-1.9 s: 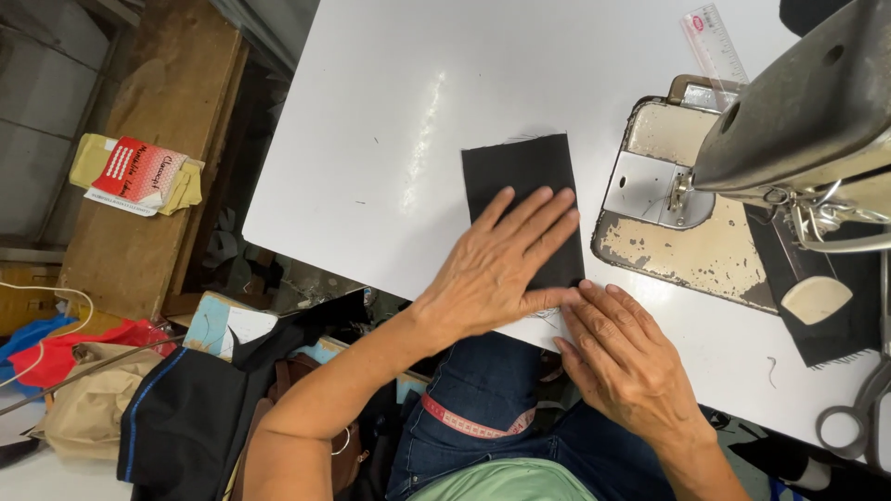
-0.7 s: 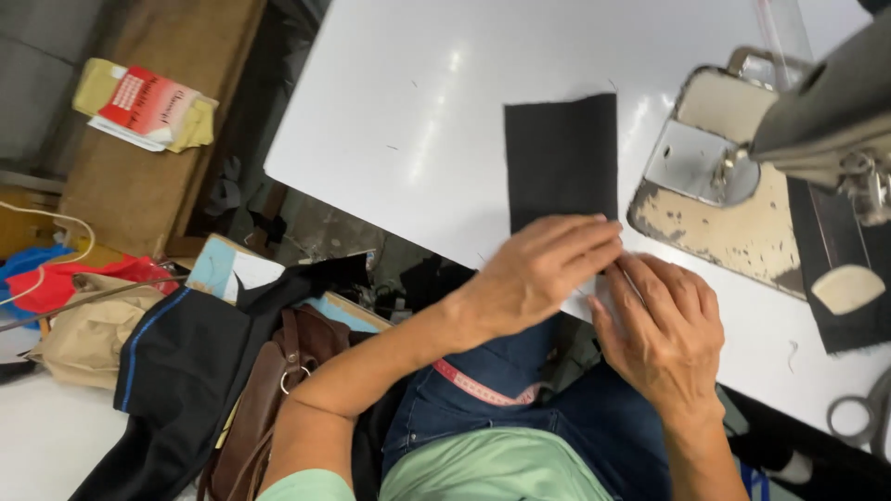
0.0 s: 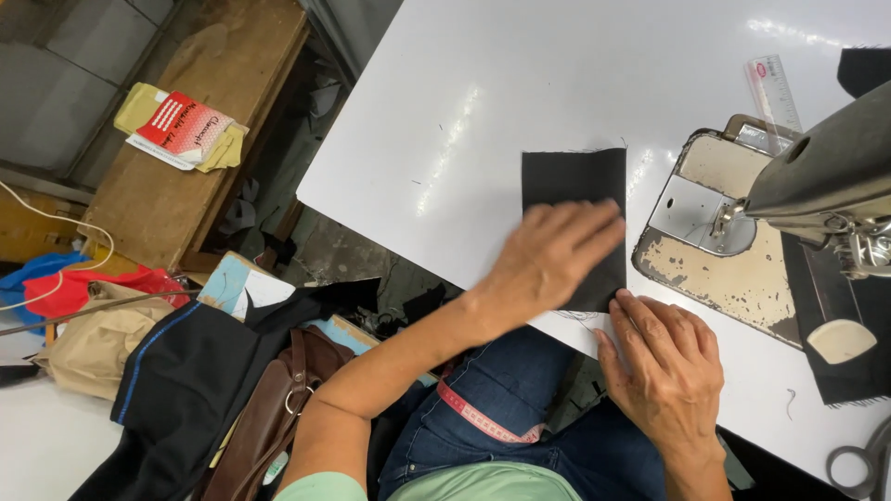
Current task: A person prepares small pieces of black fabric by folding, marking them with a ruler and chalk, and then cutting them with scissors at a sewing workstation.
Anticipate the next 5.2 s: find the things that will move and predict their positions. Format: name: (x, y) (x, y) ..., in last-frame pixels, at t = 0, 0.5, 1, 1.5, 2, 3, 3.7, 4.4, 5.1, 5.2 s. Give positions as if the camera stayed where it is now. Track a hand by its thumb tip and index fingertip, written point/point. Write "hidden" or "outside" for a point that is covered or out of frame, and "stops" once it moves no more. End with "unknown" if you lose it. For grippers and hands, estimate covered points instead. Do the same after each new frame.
left hand: (584, 245)/(621, 225) (552, 178)/(540, 175) (522, 178)/(553, 186) (624, 271)/(629, 266) (630, 278)/(630, 250) (625, 194)/(604, 184) (641, 147)/(641, 148) (618, 184)/(637, 132) (627, 258)/(637, 221) (626, 240)/(637, 193)
right hand: (599, 324)/(612, 307) (605, 324)/(616, 309) (611, 325)/(620, 309) (618, 322)/(624, 307) (620, 323)/(625, 314) (622, 324)/(621, 308) (622, 321)/(617, 313) (625, 325)/(620, 319) (618, 328)/(617, 320) (617, 325)/(615, 321)

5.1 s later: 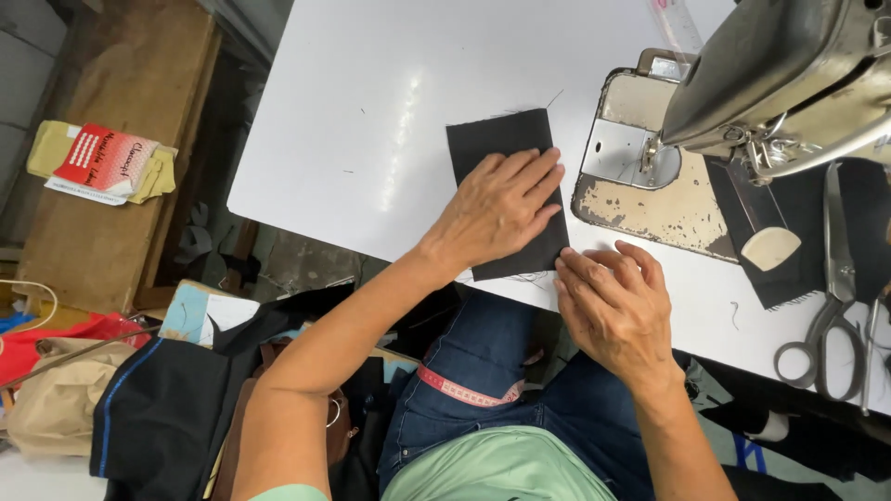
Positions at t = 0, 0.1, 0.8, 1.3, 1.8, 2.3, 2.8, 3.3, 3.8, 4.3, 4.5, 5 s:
clear plastic ruler: (752, 192) (752, 192) (752, 192) (752, 192) (738, 183) (711, 397) (476, 268) (428, 268) (426, 261) stops
cream tailor's chalk: (770, 248) (770, 248) (770, 248) (780, 238) (789, 232) outside (669, 388) (694, 303) stops
left hand: (560, 208)/(564, 170) (557, 190)/(559, 142) (552, 165)/(560, 116) (606, 364)/(618, 370) (593, 386)/(609, 384) (659, 455)/(678, 367) (469, 269)/(489, 255) (488, 252)/(508, 240) (480, 249)/(501, 237) stops
right hand: (558, 276)/(557, 269) (557, 274)/(555, 270) (730, 267)/(725, 248) (743, 237)/(787, 206) (744, 230)/(767, 226) outside (651, 386)/(650, 375) (674, 287)/(678, 288) stops

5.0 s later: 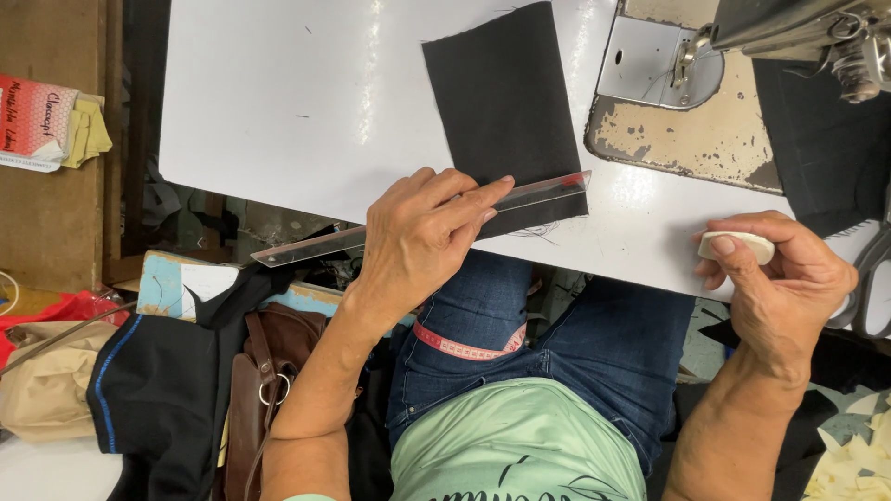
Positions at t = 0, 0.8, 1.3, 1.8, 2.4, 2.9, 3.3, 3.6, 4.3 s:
folded black fabric piece: (507, 121) (507, 121) (507, 121) (507, 121) (507, 121) (515, 160) stops
clear plastic ruler: (423, 220) (422, 219) (422, 219) (422, 217) (425, 218) (412, 240) (415, 148) (403, 112) (399, 88)
cream tailor's chalk: (737, 248) (737, 246) (737, 246) (736, 246) (736, 245) (737, 245) (604, 218) (599, 210) (605, 203)
left hand: (479, 196)/(506, 183) (482, 194)/(505, 180) (482, 196)/(504, 179) (486, 195)/(507, 179) (483, 193)/(508, 178) (483, 225)/(495, 197) (486, 133)/(505, 104) (477, 94)/(490, 75) (468, 71)/(480, 48)
right hand: (716, 231)/(721, 234) (714, 229)/(719, 230) (715, 229)/(719, 229) (713, 229)/(719, 231) (713, 228)/(716, 228) (718, 232)/(716, 232) (586, 209)/(584, 197) (577, 204)/(576, 192) (576, 200)/(573, 191)

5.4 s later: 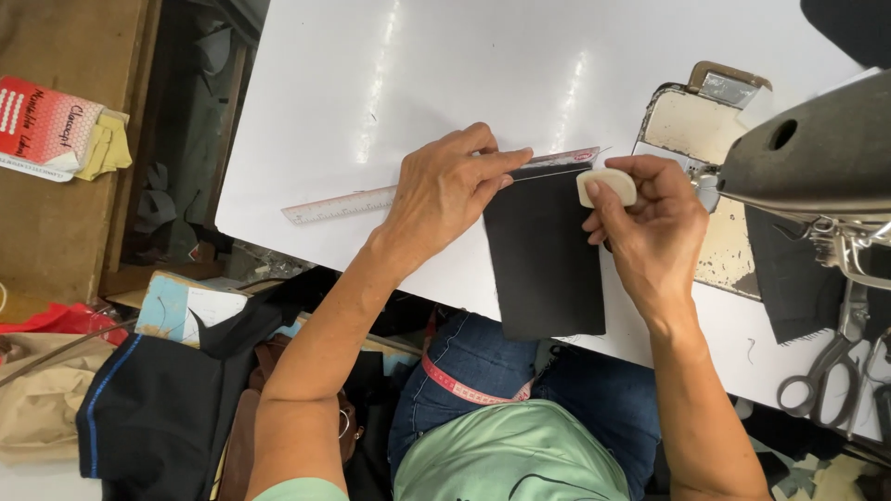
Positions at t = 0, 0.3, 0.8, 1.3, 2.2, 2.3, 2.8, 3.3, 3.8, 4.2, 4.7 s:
clear plastic ruler: (441, 186) (441, 186) (438, 186) (438, 185) (438, 185) (437, 185) (442, 185) (466, 193) (468, 191) (516, 110) (560, 246)
cream tailor's chalk: (606, 188) (607, 181) (587, 184) (580, 181) (577, 178) (577, 177) (576, 178) (577, 172) (601, 202) (660, 291) (657, 292)
left hand: (506, 175)/(526, 160) (504, 175)/(524, 158) (501, 169)/(525, 152) (502, 172)/(522, 151) (501, 173)/(519, 149) (501, 173)/(519, 149) (482, 143)/(522, 127) (524, 164)/(549, 174) (533, 170)/(539, 181) (498, 107)/(554, 74) (550, 218)/(554, 163)
right hand: (595, 189)/(612, 166) (601, 179)/(613, 143) (583, 183)/(595, 159) (579, 174)/(587, 149) (579, 171)/(584, 146) (578, 172)/(583, 148) (581, 172)/(577, 149) (580, 171)/(573, 148) (597, 196)/(599, 170) (663, 290)/(674, 263) (658, 295)/(671, 265)

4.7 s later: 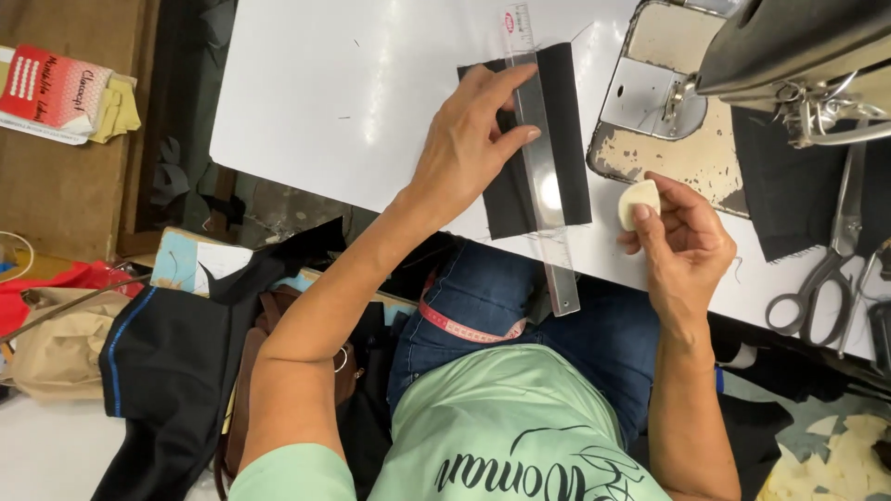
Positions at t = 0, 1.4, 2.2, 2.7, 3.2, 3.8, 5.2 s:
clear plastic ruler: (540, 160) (540, 166) (539, 178) (543, 167) (542, 164) (544, 163) (546, 177)
cream tailor's chalk: (639, 205) (579, 198) (574, 199) (575, 202) (575, 201) (571, 164) (605, 315)
left hand: (531, 132)/(531, 71) (551, 232)/(534, 132) (552, 224)/(528, 120) (553, 214)/(533, 108) (555, 209)/(531, 104) (550, 213)/(532, 105) (556, 234)/(543, 133)
right hand: (639, 205)/(653, 177) (576, 199)/(582, 171) (572, 205)/(573, 179) (573, 204)/(574, 180) (574, 205)/(573, 181) (569, 169)/(566, 147) (604, 322)/(609, 304)

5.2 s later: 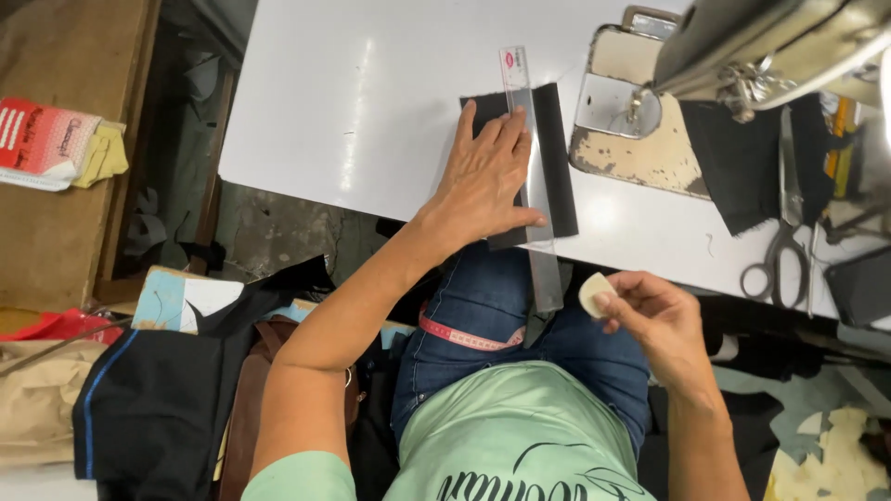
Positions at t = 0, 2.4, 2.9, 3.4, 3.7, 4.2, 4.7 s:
folded black fabric piece: (522, 167) (522, 167) (522, 167) (522, 167) (522, 167) (561, 220) (559, 224)
clear plastic ruler: (530, 178) (797, 178) stops
cream tailor's chalk: (599, 295) (813, 157) stops
left hand: (546, 224)/(526, 136) (604, 97)/(612, 93) (590, 60)/(597, 80) (587, 34)/(581, 37) (584, 154)/(597, 134) (592, 237)/(590, 192) (595, 235)/(590, 189)
right hand: (599, 300)/(601, 284) outside unknown

